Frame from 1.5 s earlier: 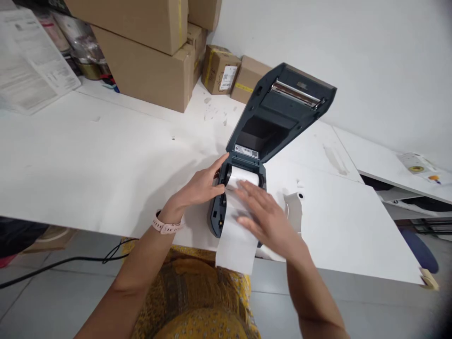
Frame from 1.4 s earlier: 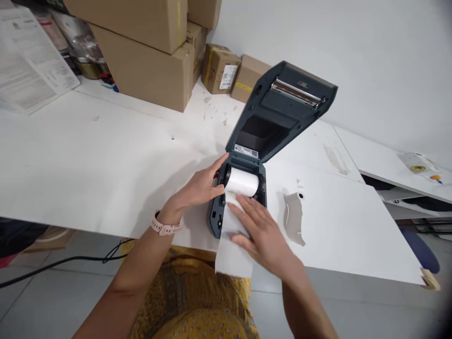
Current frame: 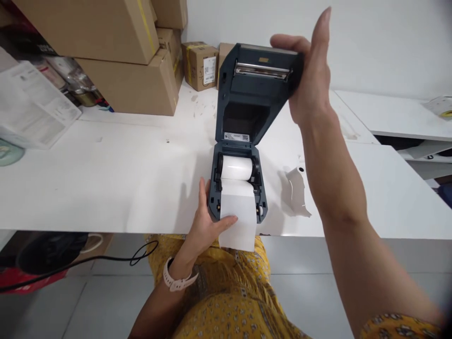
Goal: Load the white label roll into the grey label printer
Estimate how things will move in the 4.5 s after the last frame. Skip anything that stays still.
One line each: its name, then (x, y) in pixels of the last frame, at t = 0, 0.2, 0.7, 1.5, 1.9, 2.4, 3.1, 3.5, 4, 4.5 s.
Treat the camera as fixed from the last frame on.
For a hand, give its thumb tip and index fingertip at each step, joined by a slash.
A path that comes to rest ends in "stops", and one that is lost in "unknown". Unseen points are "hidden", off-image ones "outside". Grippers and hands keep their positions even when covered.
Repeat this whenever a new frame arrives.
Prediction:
grey label printer with hinged lid: (238, 148) (240, 168) (243, 174) (243, 173) (241, 177) (241, 177) (243, 180) (245, 179) (242, 148) (238, 146)
wide white label roll: (237, 168) (237, 168) (237, 168) (237, 168) (240, 238) stops
left hand: (237, 214)/(200, 177) (226, 215)/(197, 179) (227, 195)/(208, 168) (228, 196)/(210, 170) (238, 236)/(235, 240) (208, 223)/(214, 240) (220, 213)/(208, 185) (219, 214)/(209, 183) (214, 155)/(210, 146) (219, 172)/(215, 152)
right hand: (334, 7)/(276, 37) (287, 170)/(257, 160) (262, 203)/(274, 172) (260, 203)/(269, 175) (258, 203)/(272, 175) (252, 206)/(246, 190) (255, 210)/(257, 185) (271, 217)/(276, 181) (295, 89)/(310, 52) (273, 103)/(290, 77)

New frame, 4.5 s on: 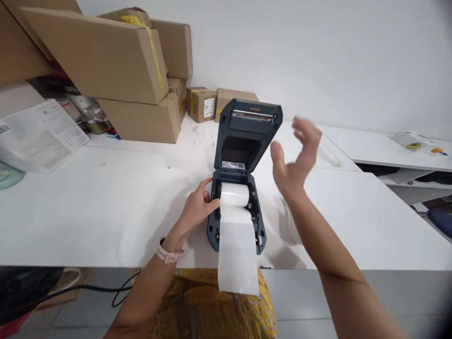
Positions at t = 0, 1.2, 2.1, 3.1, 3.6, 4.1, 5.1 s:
wide white label roll: (234, 195) (281, 182) (274, 186) stops
small narrow white paper roll: hidden hidden (306, 196) (233, 204) stops
right hand: (264, 143)/(277, 124) (280, 191)/(270, 166) (304, 201)/(288, 184) (234, 235)/(228, 217) (236, 245)/(221, 228) (249, 251)/(222, 241) (246, 258)/(224, 244)

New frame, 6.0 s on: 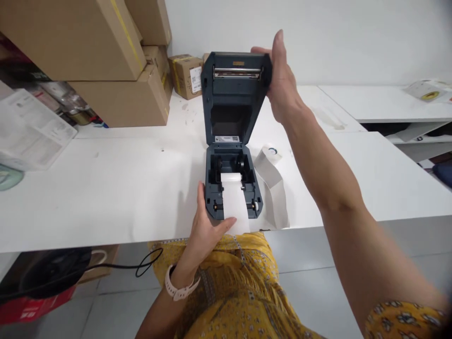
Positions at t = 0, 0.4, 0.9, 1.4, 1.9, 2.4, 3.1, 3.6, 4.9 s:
grey label printer with hinged lid: (230, 148) (234, 175) (235, 172) (235, 174) (236, 175) (235, 175) (233, 164) (229, 148) (230, 147)
small narrow white paper roll: (231, 178) (239, 224) (240, 224) (240, 224) (240, 227) (237, 223) (237, 223) (237, 223) (298, 173)
left hand: (233, 216)/(198, 182) (232, 222)/(195, 186) (225, 198)/(208, 173) (220, 234)/(227, 242) (245, 223)/(247, 250) (190, 186)/(206, 197) (203, 160)/(208, 149) (222, 174)/(210, 151) (215, 173)/(199, 148)
right hand: (282, 37)/(258, 48) (258, 196)/(242, 184) (250, 200)/(262, 172) (252, 200)/(262, 173) (251, 201)/(261, 174) (234, 208)/(234, 192) (257, 200)/(287, 142) (245, 120)/(254, 83) (300, 178)/(298, 169)

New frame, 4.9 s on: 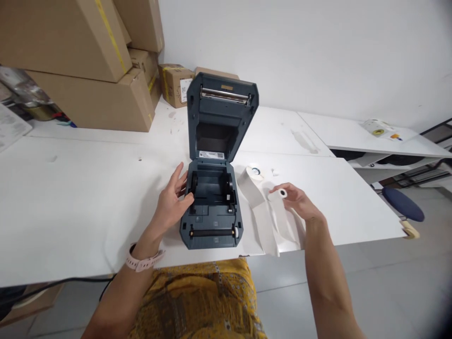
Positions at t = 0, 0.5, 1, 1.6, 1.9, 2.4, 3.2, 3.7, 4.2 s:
grey label printer with hinged lid: (213, 166) (212, 165) (211, 167) (208, 164) (207, 166) (209, 166) (212, 169) (218, 204) (218, 195)
wide white label roll: (254, 176) (254, 176) (232, 181) (208, 186) (204, 187) (209, 187) (216, 267) stops
left hand: (195, 193)/(181, 164) (195, 193)/(183, 163) (194, 194)/(184, 164) (193, 194)/(185, 164) (194, 195)/(187, 164) (192, 194)/(188, 165) (208, 233)/(179, 194) (186, 240)/(164, 200) (196, 225)/(174, 189)
right hand: (280, 200)/(278, 191) (268, 187)/(266, 163) unknown

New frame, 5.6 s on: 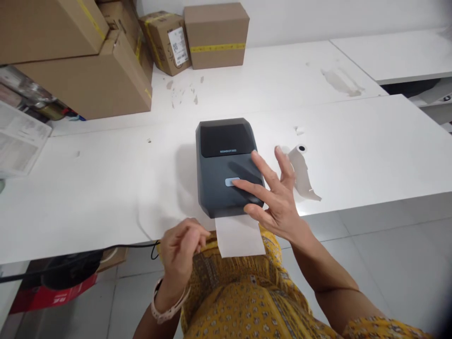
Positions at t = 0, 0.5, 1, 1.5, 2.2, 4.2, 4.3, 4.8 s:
grey label printer with hinged lid: (228, 168) (226, 169) (228, 170) (228, 172) (221, 136) stops
small narrow white paper roll: (299, 153) (299, 153) (299, 153) (299, 153) hidden (304, 135) (308, 123) (221, 170)
left hand: (199, 225)/(208, 243) (212, 212)/(194, 181) (205, 211)/(193, 183) (199, 213)/(194, 185) (202, 155)/(196, 141) (204, 169)/(200, 146) stops
right hand: (242, 209)/(234, 187) (241, 212)/(234, 185) (264, 214)/(265, 170) (265, 208)/(266, 172) (249, 37)/outside (322, 139)/(294, 139) (349, 130)/(300, 123) (216, 177)/(207, 164)

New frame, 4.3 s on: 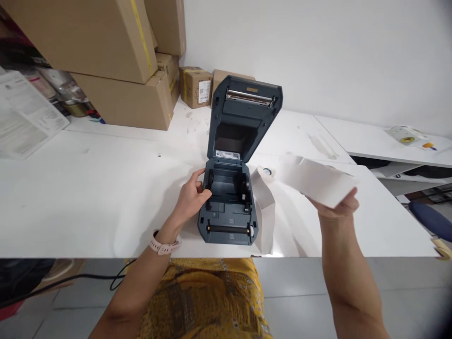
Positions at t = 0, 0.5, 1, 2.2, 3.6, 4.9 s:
grey label printer with hinged lid: (228, 164) (227, 166) (227, 165) (227, 164) (231, 168) (232, 194)
small narrow white paper roll: (300, 173) (226, 196) (226, 197) stops
left hand: (208, 192)/(208, 171) (208, 191)/(207, 170) (208, 191)/(208, 171) (217, 188)/(209, 167) (227, 228)/(204, 184) (223, 264)/(221, 285)
right hand: (330, 186)/(294, 171) (220, 201)/(212, 188) (225, 219)/(214, 213) (221, 238)/(215, 221) (312, 89)/(267, 91) (250, 221)/(261, 195)

